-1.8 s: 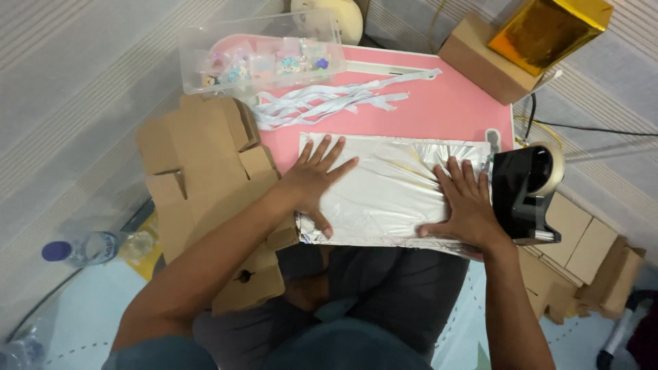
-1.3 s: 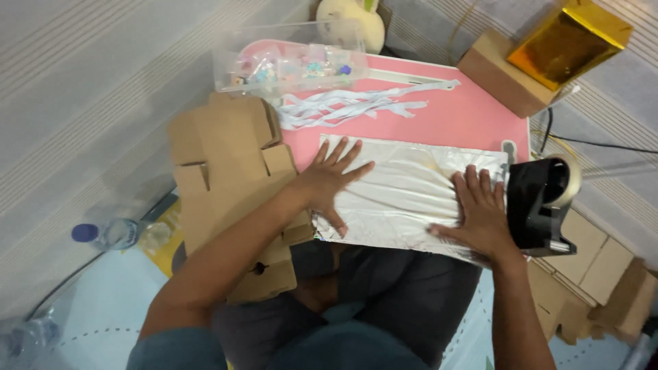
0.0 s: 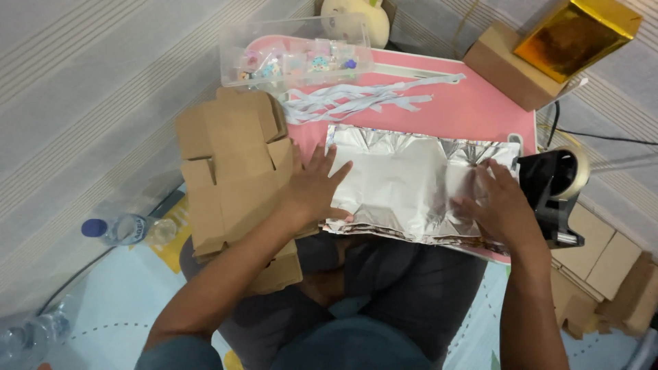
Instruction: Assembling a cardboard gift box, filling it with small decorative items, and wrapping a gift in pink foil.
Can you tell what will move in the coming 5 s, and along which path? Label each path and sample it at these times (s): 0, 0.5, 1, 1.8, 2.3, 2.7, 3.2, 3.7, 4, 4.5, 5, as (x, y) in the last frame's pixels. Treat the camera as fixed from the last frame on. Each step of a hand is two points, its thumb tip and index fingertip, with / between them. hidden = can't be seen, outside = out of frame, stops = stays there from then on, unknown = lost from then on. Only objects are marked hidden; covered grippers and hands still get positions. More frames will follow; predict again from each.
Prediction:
brown folding cardboard gift box: (243, 183) (243, 183) (240, 194) (229, 195) (412, 181) (401, 195) stops
left hand: (348, 220)/(348, 163) (355, 212)/(355, 155) (189, 203)/(156, 194) (186, 213)/(170, 202) (346, 187)/(335, 164) (364, 194)/(351, 158) (388, 237)/(375, 188) (380, 223)/(367, 185) (358, 194)/(347, 171) (364, 188)/(363, 163) (378, 183)/(386, 173)
right hand: (456, 203)/(479, 169) (445, 198)/(466, 165) (285, 197)/(297, 158) (254, 206)/(237, 187) (497, 184)/(518, 161) (457, 191)/(479, 167) (434, 231)/(429, 188) (433, 239)/(431, 184) (452, 208)/(459, 185) (448, 192)/(452, 178) (432, 180)/(428, 177)

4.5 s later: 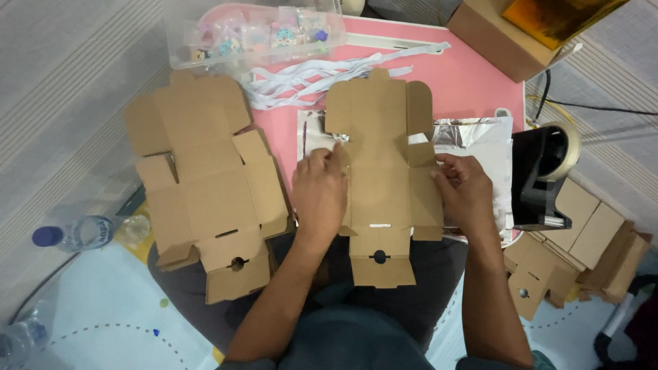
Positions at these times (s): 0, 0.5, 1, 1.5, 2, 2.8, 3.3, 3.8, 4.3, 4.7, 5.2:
brown folding cardboard gift box: (379, 178) (379, 178) (384, 177) (389, 179) (387, 172) (385, 203) (381, 201) (385, 200) (392, 190) (398, 192) (390, 150)
left hand: (342, 176)/(339, 148) (357, 170)/(365, 158) (379, 184)/(373, 158) (375, 192)/(388, 165) (377, 189)/(388, 163) (359, 199)/(368, 162) (353, 191)/(327, 162) (354, 192)/(351, 165) (365, 179)/(354, 151) (369, 173)/(358, 147) (347, 130)/(342, 99)
right hand: (433, 175)/(438, 159) (416, 165)/(411, 161) (409, 166)/(409, 161) (444, 119)/(453, 117) (434, 133)/(450, 100) (419, 183)/(425, 156) (417, 182)/(426, 158) (417, 181)/(428, 158) (416, 175)/(429, 155) (426, 164)/(445, 154) (413, 118)/(430, 104)

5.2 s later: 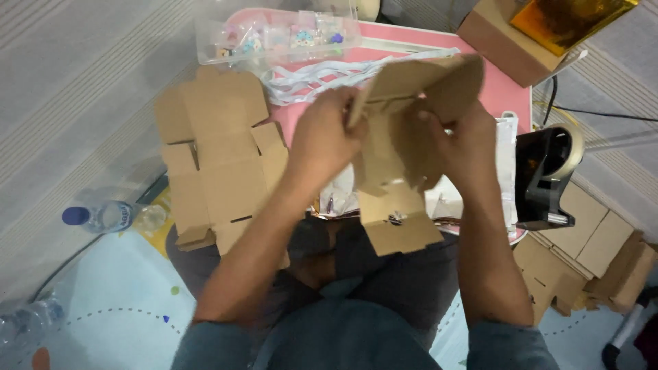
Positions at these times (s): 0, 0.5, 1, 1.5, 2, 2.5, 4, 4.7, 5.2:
brown folding cardboard gift box: (401, 146) (358, 141) (360, 153) (362, 151) (361, 152) (362, 155) (353, 156) (356, 156) (363, 143)
clear packet with purple and green charm: (336, 38) (336, 38) (336, 38) (336, 38) (336, 38) (336, 38) (336, 38) (343, 14) (467, 191)
left hand: (361, 124)/(357, 97) (330, 115)/(329, 100) (334, 125)/(333, 101) (334, 126)/(337, 106) (332, 125)/(338, 111) (335, 122)/(338, 110) (324, 130)/(330, 111) (323, 137)/(330, 106) (333, 110)/(339, 92)
right hand: (423, 116)/(440, 104) (385, 125)/(397, 106) (368, 129)/(382, 112) (384, 142)/(392, 117) (391, 143)/(391, 108) (392, 142)/(391, 127) (424, 26)/outside (356, 12)/(353, 1) (461, 200)/(467, 164)

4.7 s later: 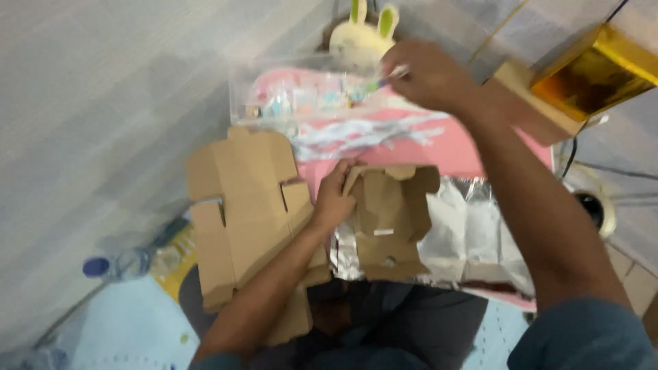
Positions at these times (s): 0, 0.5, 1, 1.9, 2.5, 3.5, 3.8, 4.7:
brown folding cardboard gift box: (388, 212) (398, 202) (387, 215) (386, 215) (388, 214) (386, 220) stops
clear packet with purple and green charm: (380, 83) (505, 255) (447, 248) (440, 253) (443, 253) (376, 220) (371, 218) (365, 216)
left hand: (355, 192)/(363, 164) (368, 169)/(375, 153) (359, 184)/(365, 171) (359, 182)/(365, 171) (360, 182)/(365, 171) stops
right hand: (395, 83)/(392, 73) (503, 268)/(504, 228) (477, 246)/(451, 229) (456, 255)/(450, 234) (450, 257)/(464, 249) (382, 219)/(373, 198) (383, 211)/(367, 192) (373, 225)/(365, 208)

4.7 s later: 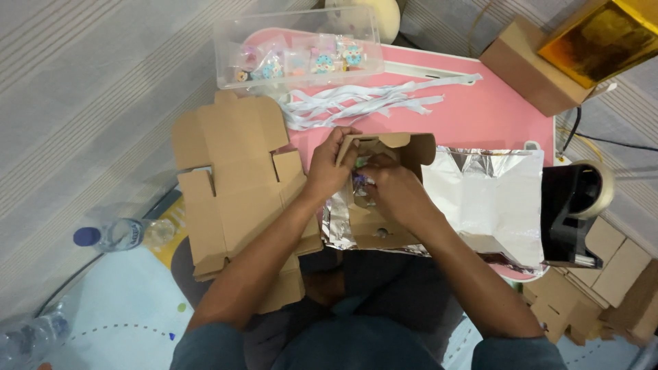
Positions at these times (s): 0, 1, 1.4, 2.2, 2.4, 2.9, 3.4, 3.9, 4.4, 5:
brown folding cardboard gift box: (380, 185) (382, 177) (384, 178) (384, 174) (383, 173) (381, 174) (381, 171) (382, 171) (382, 166) (384, 163)
clear packet with blue and white charm: (323, 63) (324, 68) (327, 67) (410, 183) (391, 178) (383, 177) (381, 174) (388, 171) stops
left hand: (359, 147)/(362, 133) (358, 151)/(362, 135) (357, 152)/(362, 138) (356, 146)/(357, 142) (357, 143)/(357, 139) (354, 145)/(358, 138) (353, 143)/(355, 139) (356, 144)/(353, 143) (359, 142)/(352, 137) (360, 161)/(349, 122)
right hand: (367, 189)/(359, 172) (335, 75)/(317, 59) (340, 72)/(324, 58) (422, 189)/(424, 177) (403, 183)/(402, 176) (393, 167)/(390, 166) (391, 176)/(385, 178) (416, 140)/(451, 101) (413, 129)/(414, 137) (413, 137)/(415, 137)

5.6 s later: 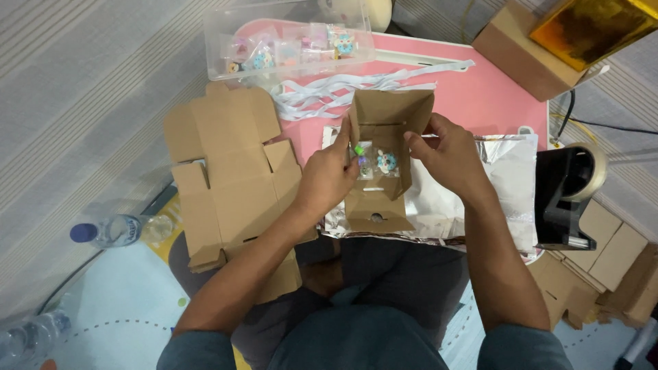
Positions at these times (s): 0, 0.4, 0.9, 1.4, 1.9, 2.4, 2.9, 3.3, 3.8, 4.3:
left hand: (355, 163)/(345, 118) (353, 163)/(343, 116) (352, 168)/(344, 119) (361, 165)/(358, 127) (354, 182)/(360, 136) (353, 209)/(361, 145) (370, 196)/(381, 135) (365, 183)/(382, 133) (366, 181)/(387, 135) (377, 184)/(386, 137)
right hand: (409, 138)/(414, 126) (412, 145)/(419, 114) (414, 139)/(415, 120) (419, 157)/(407, 127) (413, 172)/(394, 148) (426, 192)/(413, 146) (404, 189)/(422, 165) (415, 181)/(416, 188) (423, 217)/(410, 185) (407, 199)/(415, 187)

